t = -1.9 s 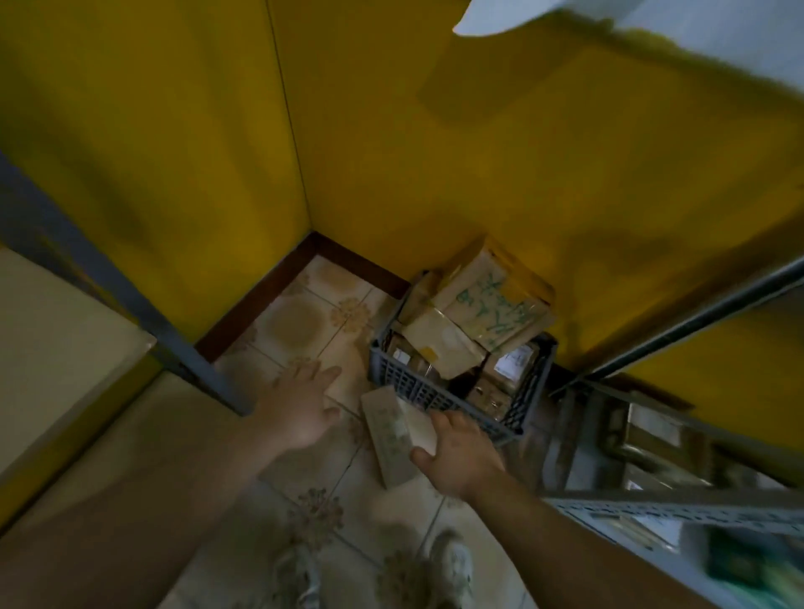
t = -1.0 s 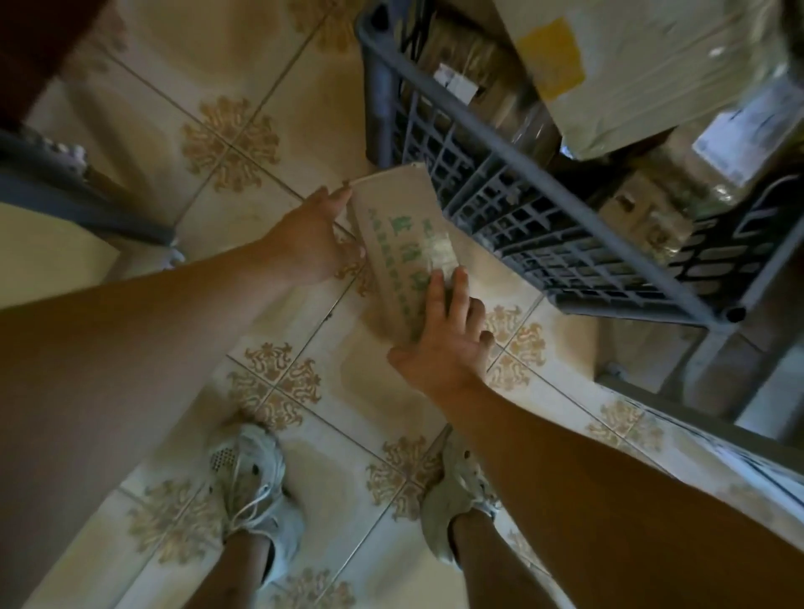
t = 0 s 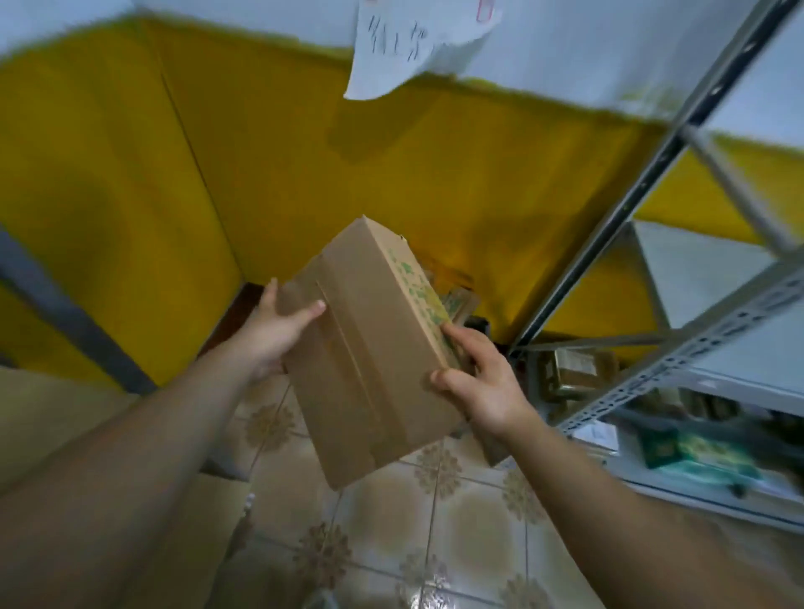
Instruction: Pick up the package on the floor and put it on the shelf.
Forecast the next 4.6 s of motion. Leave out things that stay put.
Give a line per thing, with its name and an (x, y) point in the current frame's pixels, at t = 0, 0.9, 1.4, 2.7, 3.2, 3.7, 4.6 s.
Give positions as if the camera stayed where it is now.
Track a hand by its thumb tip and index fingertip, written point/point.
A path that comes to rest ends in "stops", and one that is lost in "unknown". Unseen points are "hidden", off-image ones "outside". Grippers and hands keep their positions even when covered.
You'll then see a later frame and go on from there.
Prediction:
cardboard box with yellow-green tape: (371, 349) (635, 362) (620, 535) hidden outside hidden outside
left hand: (324, 297)/(269, 274) (504, 375)/(446, 193) (472, 396)/(457, 414) unknown
right hand: (430, 372)/(439, 320) (731, 376)/(783, 269) outside/(796, 457) unknown

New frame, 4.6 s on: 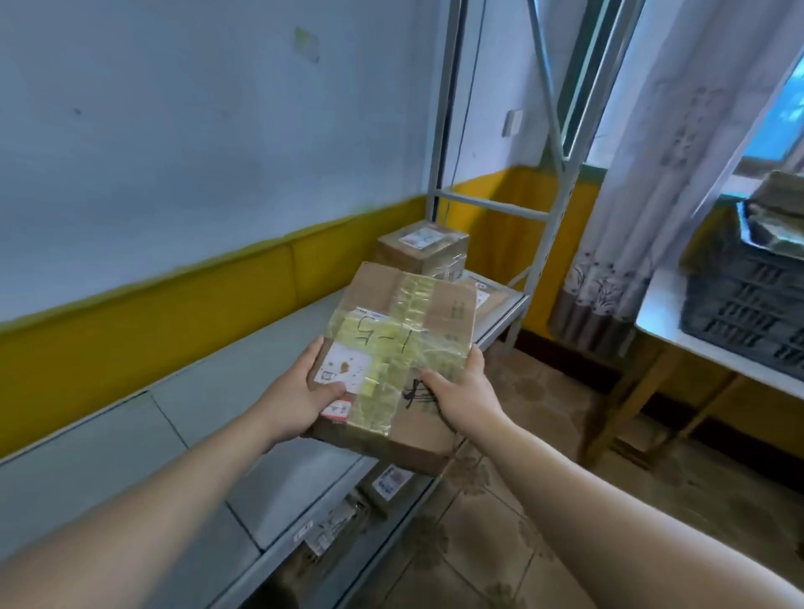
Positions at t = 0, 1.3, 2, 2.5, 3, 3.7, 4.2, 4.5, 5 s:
cardboard box with yellow-green tape: (396, 362) (342, 318) (329, 310) (326, 308) (338, 307) (337, 302) (337, 302) hidden hidden
left hand: (341, 378)/(318, 330) (331, 317)/(309, 301) (368, 318)/(342, 288) (369, 312)/(340, 287) (382, 314)/(351, 287) (350, 295)/(308, 259) outside unknown
right hand: (423, 362)/(459, 338) (394, 311)/(389, 287) (433, 311)/(426, 296) (440, 309)/(433, 295) (439, 307)/(433, 295) (389, 274)/(373, 255) outside/(62, 531) outside unknown

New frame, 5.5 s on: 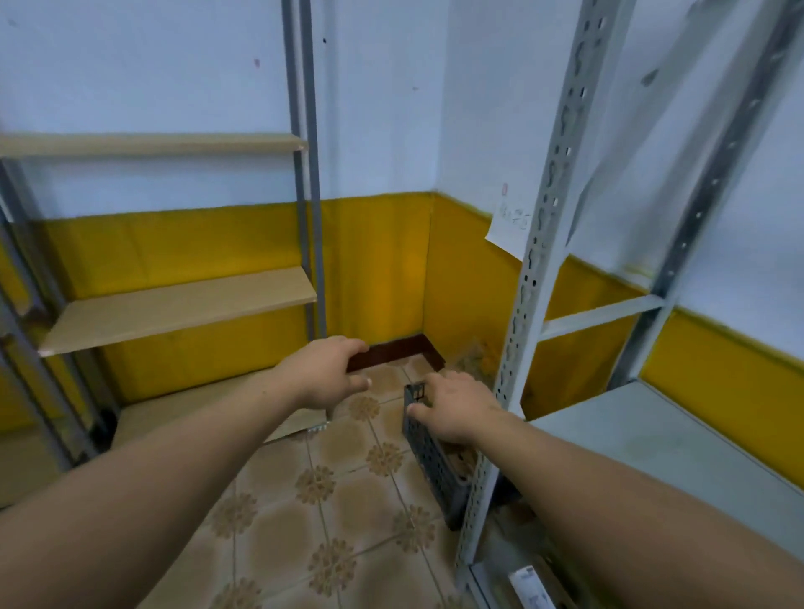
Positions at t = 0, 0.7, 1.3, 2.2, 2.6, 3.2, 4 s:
green-printed cardboard box with orange tape: (475, 364) (475, 364) (475, 364) (488, 367) (487, 363) (448, 296) (432, 230)
left hand: (376, 377)/(367, 339) (381, 295)/(381, 281) (417, 287)/(428, 280) (494, 346)/(495, 334) (466, 343)/(478, 329) (446, 263)/(446, 269) (407, 232)/(411, 218)
right hand: (404, 404)/(426, 380) (407, 329)/(425, 327) (452, 314)/(473, 325) (506, 367)/(519, 384) (495, 365)/(504, 377) (464, 292)/(485, 309) (441, 256)/(465, 252)

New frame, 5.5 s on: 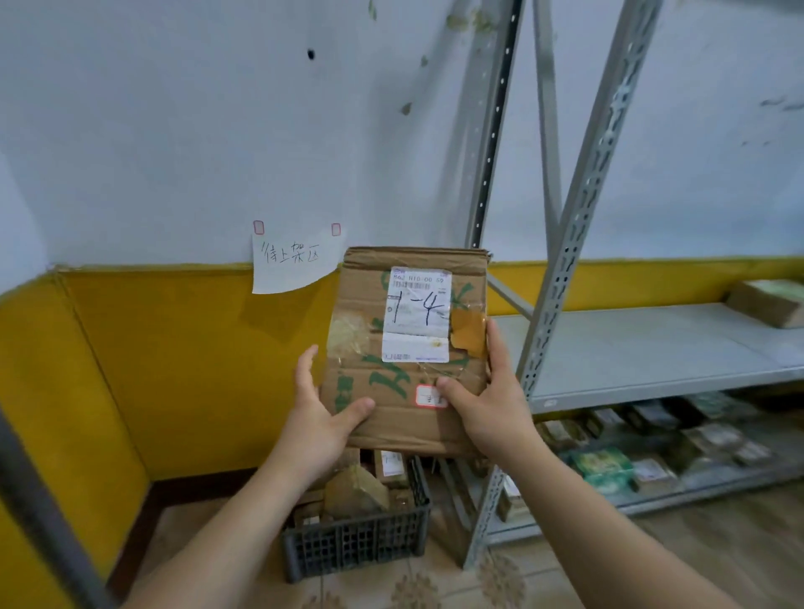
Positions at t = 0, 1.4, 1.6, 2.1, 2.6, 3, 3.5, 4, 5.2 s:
green-printed cardboard box with orange tape: (408, 349) (739, 367) (723, 353) (658, 339) (558, 344) (543, 342) (535, 338) (515, 333) (518, 322)
left hand: (371, 395)/(322, 340) (779, 370)/(753, 334) (748, 341)/(724, 314) (684, 319)/(663, 302) (593, 316)/(574, 304) (561, 301)/(546, 293) (592, 328)/(567, 303) (564, 318)/(553, 298) (570, 311)/(552, 294)
right hand: (439, 376)/(491, 314) outside outside (749, 345)/(750, 329) (652, 349)/(641, 328) (617, 357)/(614, 345) (616, 363)/(611, 350) stops

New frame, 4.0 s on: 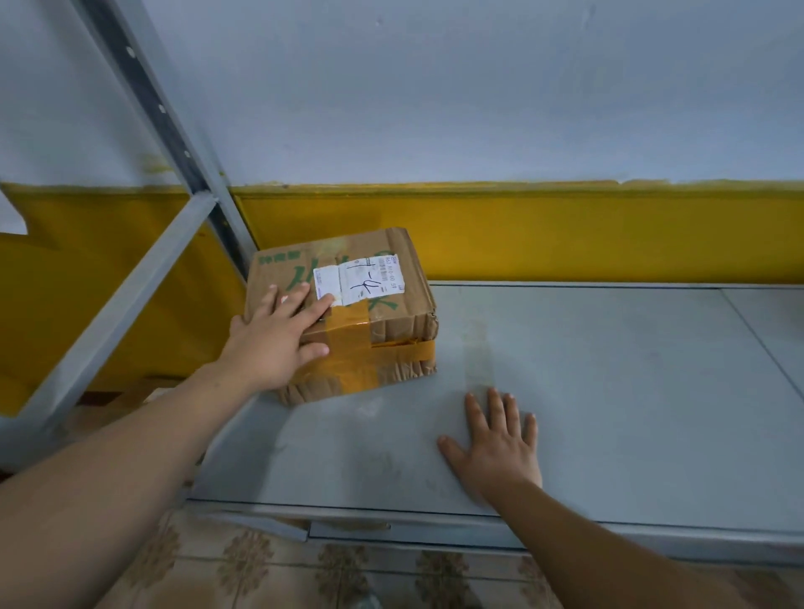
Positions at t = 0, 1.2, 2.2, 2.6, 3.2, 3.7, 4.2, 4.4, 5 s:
green-printed cardboard box with orange tape: (342, 314) (348, 296) (375, 293) (375, 293) (375, 293) (375, 293) hidden hidden hidden
small taped cardboard box labeled 1-4: (179, 458) (179, 458) (179, 458) (179, 458) (179, 458) (179, 458) (179, 458) (179, 458) (166, 478)
left hand: (329, 339)/(329, 287) (326, 333)/(319, 281) outside outside outside outside (114, 449)/(124, 437) (140, 448)/(144, 442) (152, 438)/(156, 443)
right hand: (444, 433)/(472, 389) (443, 435)/(473, 392) outside outside outside/(49, 437) (51, 425)/(95, 412) (163, 419)/(192, 413) (180, 430)/(199, 429) (174, 439)/(181, 453)

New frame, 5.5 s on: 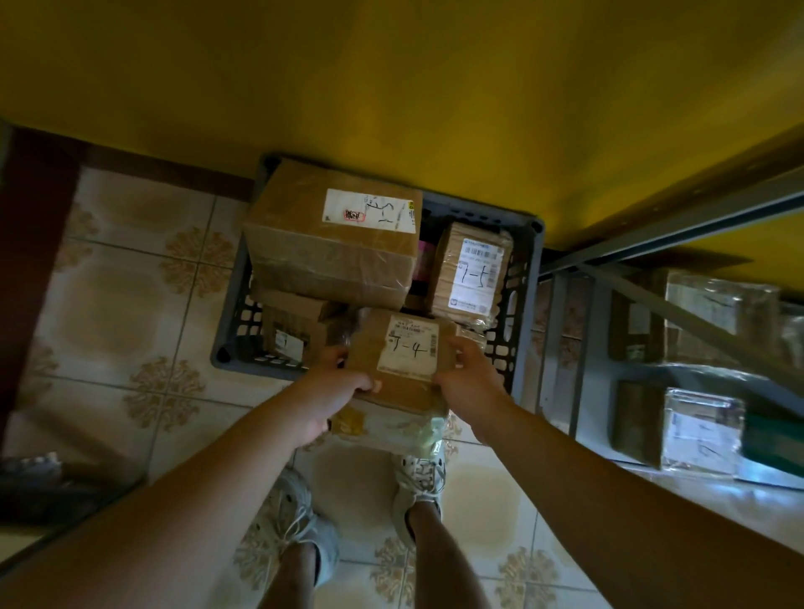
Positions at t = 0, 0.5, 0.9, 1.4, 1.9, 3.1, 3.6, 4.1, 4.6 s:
small taped cardboard box labeled 1-4: (396, 377) (435, 374) (338, 330) (226, 315) (220, 303) (247, 314) (234, 317) (240, 323) (208, 333)
brown cardboard box labeled 1-5: (334, 232) (334, 232) (334, 232) (342, 232) (347, 233) (351, 259) (353, 272) (356, 279) (366, 257)
left hand: (382, 384)/(367, 353) (408, 395)/(408, 338) (316, 365)/(302, 304) (208, 339)/(147, 301) (200, 326)/(141, 290) (248, 347)/(194, 301) (228, 348)/(174, 305) (232, 356)/(185, 312) (183, 367)/(118, 309)
right hand: (434, 376)/(438, 339) (481, 343)/(486, 325) (445, 263)/(455, 257) (388, 253)/(387, 264) (361, 275)/(401, 241) (374, 250)/(407, 226) (376, 286)/(401, 245) (381, 294)/(395, 238) (418, 272)/(415, 227)

